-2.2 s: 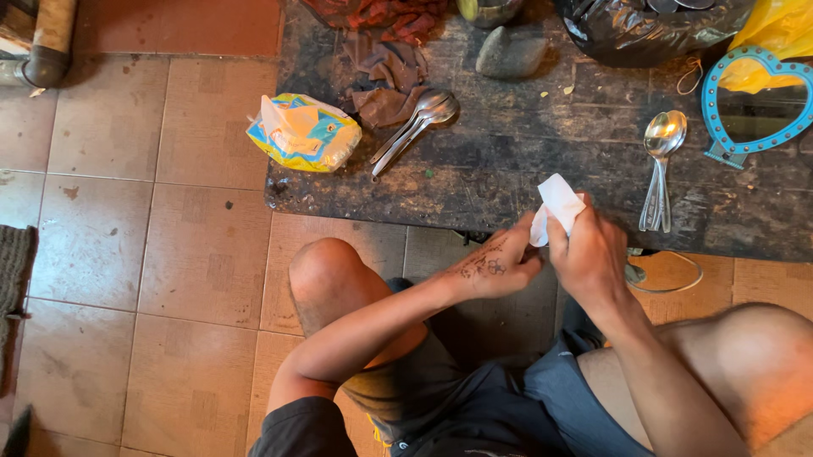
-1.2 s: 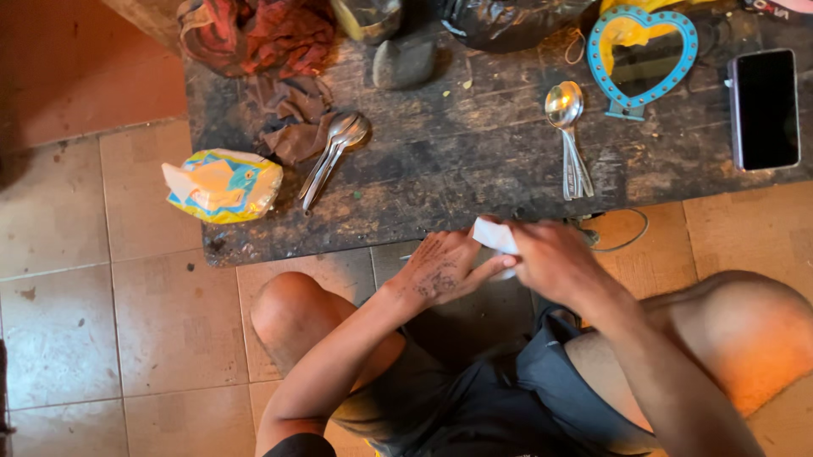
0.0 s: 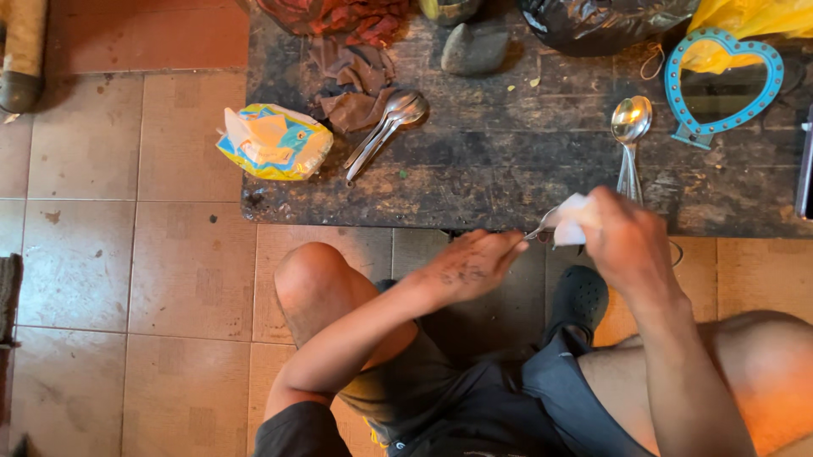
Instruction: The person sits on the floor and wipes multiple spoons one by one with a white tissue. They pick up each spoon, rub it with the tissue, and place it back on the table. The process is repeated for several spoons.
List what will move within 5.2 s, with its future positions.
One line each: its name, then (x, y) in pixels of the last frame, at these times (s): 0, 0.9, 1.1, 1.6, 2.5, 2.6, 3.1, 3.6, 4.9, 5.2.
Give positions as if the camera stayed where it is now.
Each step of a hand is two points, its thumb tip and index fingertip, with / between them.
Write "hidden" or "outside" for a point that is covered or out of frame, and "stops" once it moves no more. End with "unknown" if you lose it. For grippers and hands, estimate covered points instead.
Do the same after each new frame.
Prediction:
white tissue: (568, 220) (579, 201) (576, 198) (530, 248) (570, 196) (564, 198) (530, 217) (507, 227) (664, 194) (653, 190)
metal spoon: (533, 234) (545, 235) (542, 227) (494, 246) (543, 232) (540, 234) (509, 204) (473, 192) (637, 156) (627, 153)
left hand: (525, 244)/(512, 257) (546, 247)/(547, 268) (543, 238)/(534, 262) (488, 253)/(477, 257) (523, 212)/(525, 212) (519, 210)/(518, 204) (502, 191)/(512, 190) (441, 148)/(447, 151) (505, 191)/(507, 176) (544, 222)/(549, 198)
right hand: (580, 213)/(590, 206) (557, 194)/(549, 203) (560, 195)/(552, 196) (526, 252)/(536, 248) (556, 190)/(539, 205) (544, 196)/(533, 212) (515, 218)/(520, 236) (489, 224)/(504, 238) (645, 198)/(655, 226) (636, 197)/(653, 211)

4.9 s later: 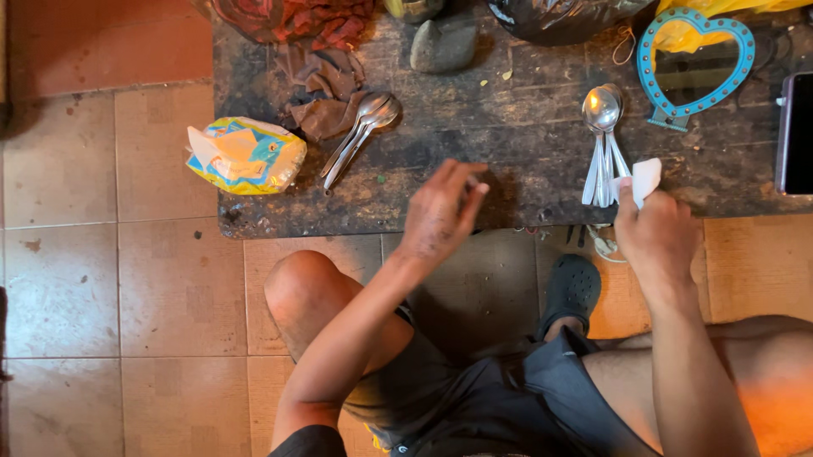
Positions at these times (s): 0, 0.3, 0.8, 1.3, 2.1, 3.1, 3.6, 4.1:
white tissue: (642, 179) (630, 176) (627, 184) (505, 200) (479, 194) (509, 161) (511, 172) (514, 179)
metal spoon: hidden hidden hidden hidden (352, 116) (471, 173) (487, 189) (496, 211)
left hand: (483, 189)/(484, 174) (524, 217)/(527, 193) (374, 153)/(360, 133) (339, 160)/(337, 144) (339, 137)/(333, 137) (462, 196)/(463, 191) (479, 211)/(481, 202) (491, 228)/(488, 222)
right hand: (623, 184)/(635, 211) (614, 184)/(632, 196) (619, 182)/(631, 175) (509, 193)/(505, 180) (480, 206)/(486, 190) (549, 177)/(513, 160) (509, 187)/(522, 159) (513, 183)/(525, 163)

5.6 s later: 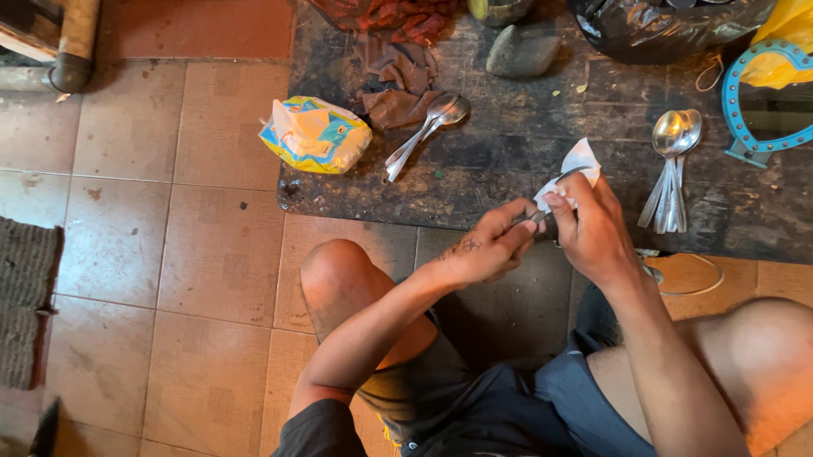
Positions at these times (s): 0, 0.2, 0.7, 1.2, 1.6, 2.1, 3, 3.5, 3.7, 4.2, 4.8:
white tissue: (572, 173) (584, 162) (571, 172) (599, 155) (585, 165) (542, 214) (622, 165) (575, 184) (581, 175) (540, 202) (534, 227)
metal spoon: (540, 209) (554, 210) (540, 210) (551, 205) (545, 208) (507, 232) (553, 200) (551, 188) (552, 211) (505, 199) (490, 197)
left hand: (532, 226)/(541, 231) (543, 224)/(554, 227) (537, 227)/(544, 230) (542, 222)/(545, 222) (538, 224)/(543, 225) (494, 238)/(501, 232) (537, 219)/(538, 213) (544, 214)/(547, 218) (522, 192)/(520, 188) (482, 161)/(488, 158) (456, 143)/(464, 147)
right hand: (548, 194)/(560, 192) (567, 178)/(574, 171) (551, 192)/(557, 200) (576, 168)/(585, 172) (565, 181)/(575, 178) (538, 238)/(535, 230) (596, 171)/(611, 184) (553, 189)/(564, 191) (557, 185)/(566, 187) (530, 218)/(533, 204) (529, 242)/(525, 243)

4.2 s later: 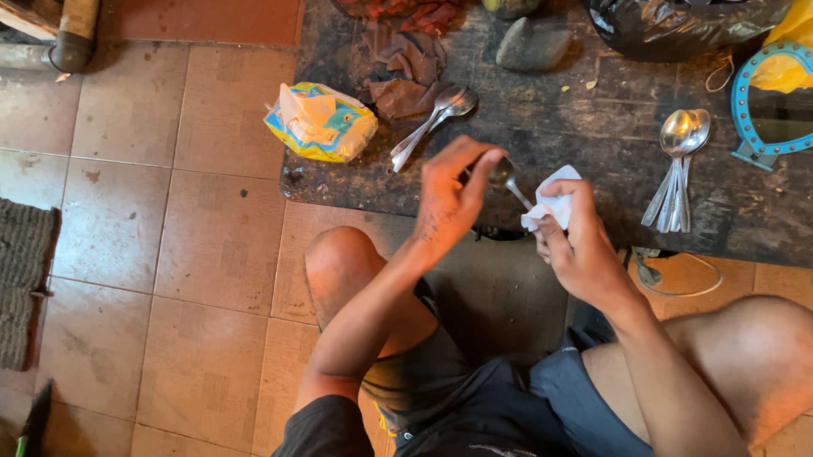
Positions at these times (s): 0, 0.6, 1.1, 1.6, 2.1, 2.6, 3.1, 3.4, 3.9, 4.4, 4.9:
white tissue: (551, 199) (544, 224) (674, 201) (707, 217) (725, 216) (573, 188) (522, 174) (534, 175) (563, 193) (553, 189) (551, 173)
metal spoon: (518, 194) (503, 191) (636, 142) (684, 163) stops
left hand: (496, 154)/(502, 152) (471, 135)/(479, 139) (489, 147)/(486, 119) (497, 157)/(496, 135) (464, 147)/(454, 128) (546, 205)/(550, 168) (515, 172)/(506, 179) (501, 165)/(502, 174) (540, 200)/(547, 184) (542, 204)/(542, 196) (525, 184)/(532, 171)
right hand: (541, 215)/(545, 200) (538, 239)/(534, 240) (661, 204)/(651, 201) (699, 216)/(708, 223) (704, 209)/(729, 223) (570, 209)/(587, 175) (542, 185)/(551, 181) (569, 175)/(576, 171) (588, 169)/(592, 170) (573, 175)/(580, 177) (561, 188)/(564, 159)

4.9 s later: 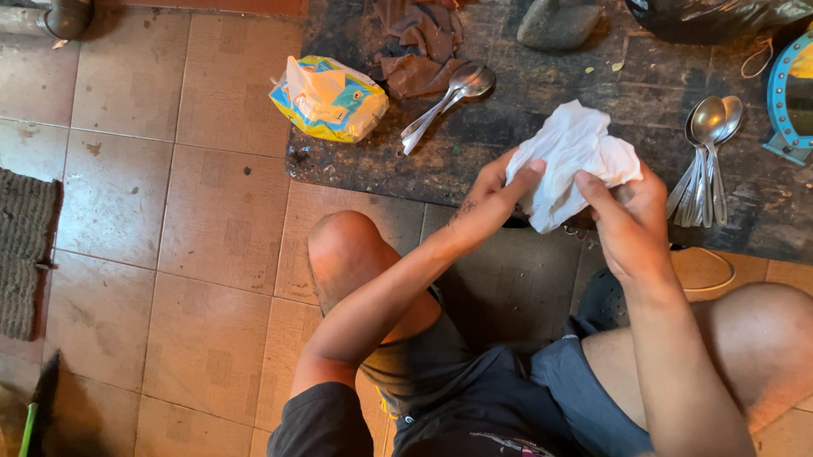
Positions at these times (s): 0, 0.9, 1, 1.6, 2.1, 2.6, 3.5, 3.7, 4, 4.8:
white tissue: (570, 161) (552, 143) (547, 146) (561, 162) (567, 171) (582, 174) (569, 194) (562, 196) (573, 183) (564, 183)
left hand: (541, 172)/(550, 159) (535, 170)/(526, 160) (539, 174)/(528, 164) (552, 183)/(545, 157) (547, 170)/(551, 176) (561, 195)/(557, 152) (558, 193)/(561, 175) (552, 187)/(550, 180) (490, 131)/(486, 119) (414, 87)/(412, 90)
right hand: (580, 178)/(585, 147) (569, 181)/(599, 143) (563, 180)/(588, 144) (575, 176)/(600, 151) (597, 166)/(612, 144) (573, 183)/(600, 138) (600, 173)/(590, 184) (578, 186)/(570, 180) (588, 173)/(599, 178) (581, 173)/(595, 179)

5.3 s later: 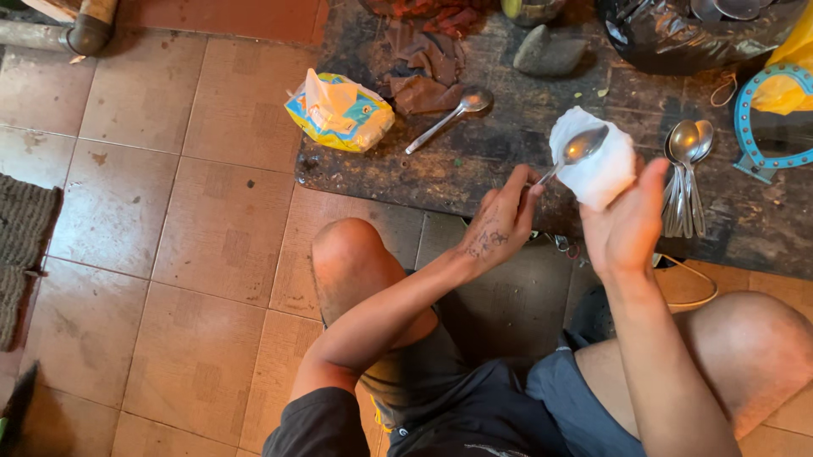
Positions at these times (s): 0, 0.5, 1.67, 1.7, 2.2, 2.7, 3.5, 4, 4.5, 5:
white tissue: (593, 159) (584, 174) (591, 187) (589, 189) (603, 193) (600, 202) (582, 194) (548, 261) (507, 316) (546, 265)
metal spoon: (554, 170) (545, 203) (551, 213) (547, 215) (567, 220) (555, 227) (565, 228) (522, 240) (493, 278) (529, 243)
left hand: (540, 187)/(539, 186) (546, 216)/(541, 208) (555, 217)/(555, 205) (554, 217)/(553, 205) (566, 228)/(566, 229) (558, 225)/(560, 220) (571, 235)/(574, 245) (503, 244)/(508, 241) (486, 283)/(479, 279) (515, 249)/(514, 244)
right hand: (655, 162)/(613, 148) (583, 168)/(593, 159) (601, 172)/(604, 170) (602, 173)/(606, 172) (620, 180)/(611, 183) (612, 186)/(616, 189) (597, 185)/(590, 185) (555, 252)/(555, 242) (507, 304)/(520, 291) (558, 254)/(565, 247)

